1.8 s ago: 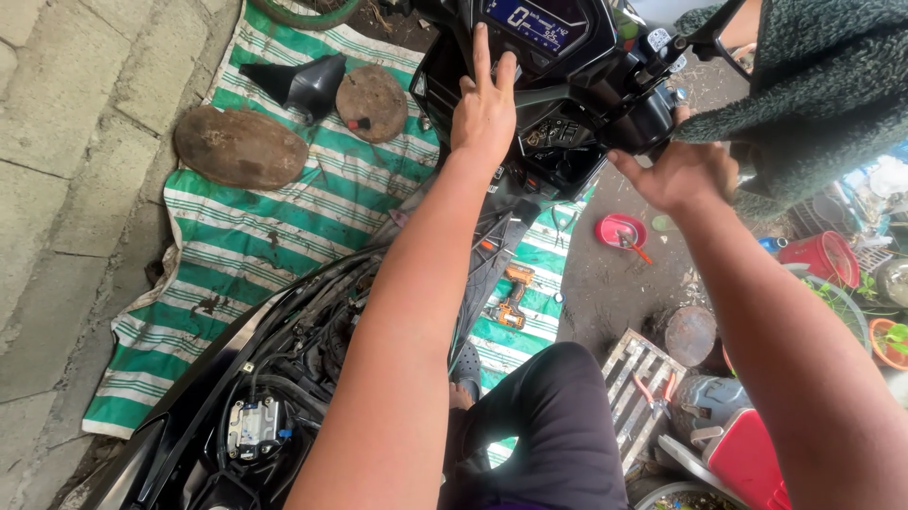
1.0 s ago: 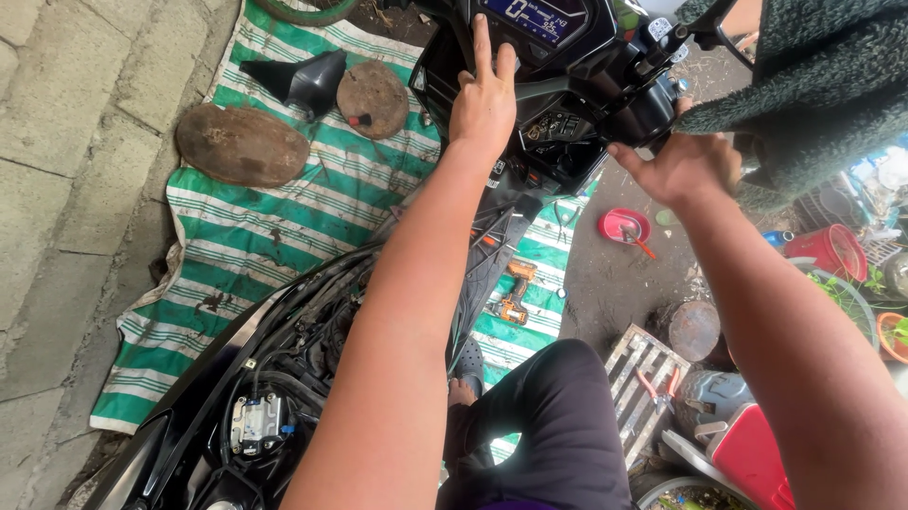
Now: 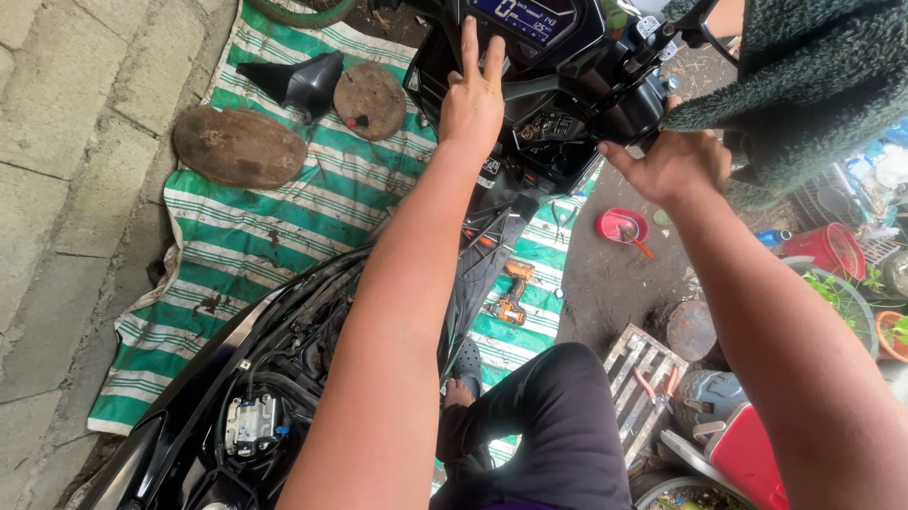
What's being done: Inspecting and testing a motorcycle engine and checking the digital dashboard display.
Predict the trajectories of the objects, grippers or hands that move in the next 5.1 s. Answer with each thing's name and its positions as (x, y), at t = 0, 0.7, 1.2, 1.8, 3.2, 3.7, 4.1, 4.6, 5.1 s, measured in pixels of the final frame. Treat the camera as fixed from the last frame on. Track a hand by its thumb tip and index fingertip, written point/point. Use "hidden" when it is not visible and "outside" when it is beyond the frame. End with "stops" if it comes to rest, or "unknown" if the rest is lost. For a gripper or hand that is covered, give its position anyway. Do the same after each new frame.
left hand: (466, 98)/(497, 37) (468, 95)/(497, 40) (477, 104)/(499, 79) (490, 96)/(502, 62) (472, 92)/(494, 44) (494, 96)/(491, 45) (488, 84)/(495, 51) stops
right hand: (597, 140)/(677, 99) (596, 138)/(674, 175) (595, 140)/(674, 94) (595, 142)/(677, 150) (595, 142)/(670, 96) (597, 141)/(663, 122) stops

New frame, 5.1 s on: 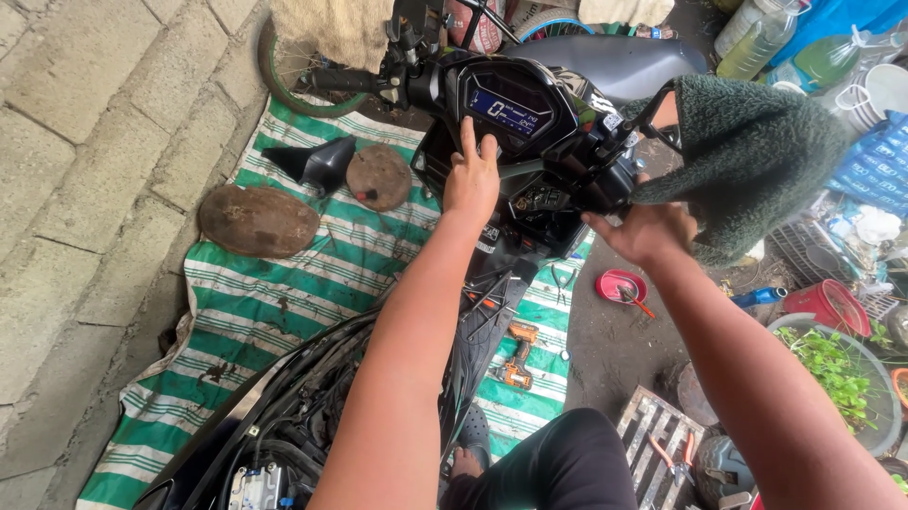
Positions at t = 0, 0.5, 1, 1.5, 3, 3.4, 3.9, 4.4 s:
left hand: (482, 167)/(487, 143) (493, 179)/(485, 143) (472, 371)/(441, 350) outside/(385, 477) (421, 505)/(385, 479) stops
right hand: (581, 214)/(636, 196) (582, 217)/(638, 194) (589, 216)/(640, 198) (593, 211)/(653, 246) (587, 205)/(658, 229) (589, 205)/(660, 223) (589, 205)/(657, 234) (589, 207)/(653, 234)

